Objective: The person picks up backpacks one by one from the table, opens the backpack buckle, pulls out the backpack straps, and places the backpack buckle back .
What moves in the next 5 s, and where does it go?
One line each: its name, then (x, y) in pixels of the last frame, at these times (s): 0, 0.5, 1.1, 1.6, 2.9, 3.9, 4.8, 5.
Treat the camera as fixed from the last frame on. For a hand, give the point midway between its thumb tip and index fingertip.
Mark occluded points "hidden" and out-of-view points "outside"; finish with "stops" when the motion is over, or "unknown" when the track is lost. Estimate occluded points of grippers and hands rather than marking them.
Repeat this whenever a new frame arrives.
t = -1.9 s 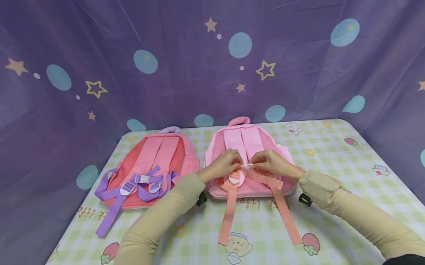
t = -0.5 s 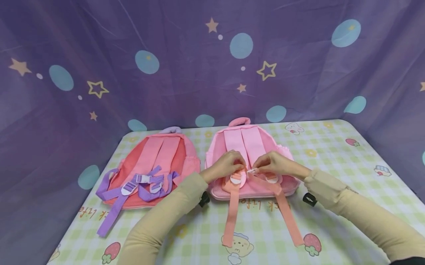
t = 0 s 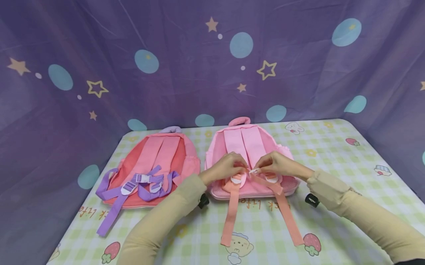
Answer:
left hand: (242, 168) (244, 171) (243, 169) (240, 165) (234, 162) (235, 161) (225, 168) (224, 175)
right hand: (251, 171) (251, 171) (252, 172) (254, 173) (257, 177) (258, 180) (274, 169) (275, 171)

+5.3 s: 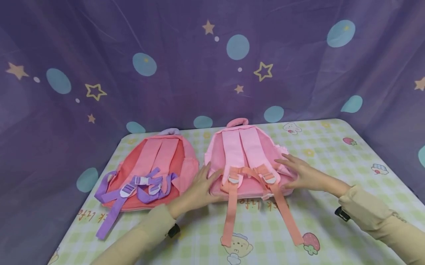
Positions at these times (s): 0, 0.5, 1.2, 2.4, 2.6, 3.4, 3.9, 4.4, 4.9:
light pink backpack with orange straps: (248, 160) (248, 160) (252, 159) (280, 157) (284, 156) (296, 156) (310, 156) (322, 156) (324, 155)
left hand: (220, 184) (220, 186) (226, 185) (252, 179) (255, 179) (268, 179) (282, 178) (293, 179) (286, 176)
right hand: (273, 174) (273, 179) (279, 179) (309, 177) (313, 177) (329, 177) (342, 176) (352, 177) (358, 169)

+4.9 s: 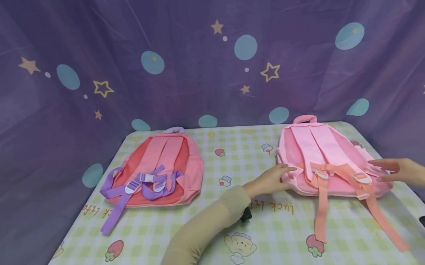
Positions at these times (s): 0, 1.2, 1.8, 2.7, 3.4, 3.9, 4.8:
coral backpack with purple straps: (158, 168) (158, 168) (158, 168) (158, 168) (159, 167) (167, 167) (192, 163)
left hand: (292, 177) (208, 177) (165, 178) (130, 188) (125, 192) (134, 191) (160, 188)
right hand: (364, 172) (252, 168) (213, 177) (179, 188) (178, 191) (186, 191) (215, 187)

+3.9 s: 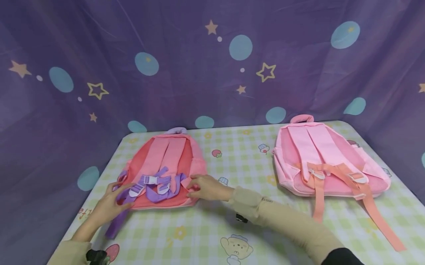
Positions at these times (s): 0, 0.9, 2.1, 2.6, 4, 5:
coral backpack with purple straps: (163, 169) (187, 165) (216, 163) (225, 164) (228, 164) (228, 164)
left hand: (129, 194) (155, 191) (187, 190) (197, 191) (209, 177) (216, 173)
right hand: (182, 193) (211, 189) (245, 187) (253, 187) (239, 176) (221, 176)

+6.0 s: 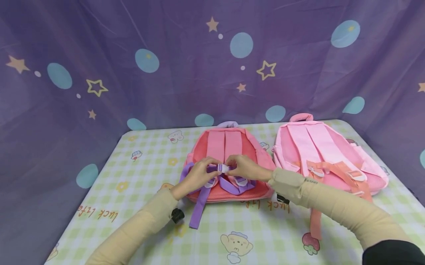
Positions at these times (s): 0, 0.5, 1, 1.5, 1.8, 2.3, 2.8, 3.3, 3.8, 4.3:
left hand: (216, 168) (216, 168) (218, 169) (218, 169) (217, 169) (214, 168) (210, 164) (208, 161) (209, 161) (211, 163)
right hand: (220, 171) (221, 169) (222, 169) (224, 170) (225, 169) (226, 170) (226, 172) (224, 173) (224, 163) (221, 160)

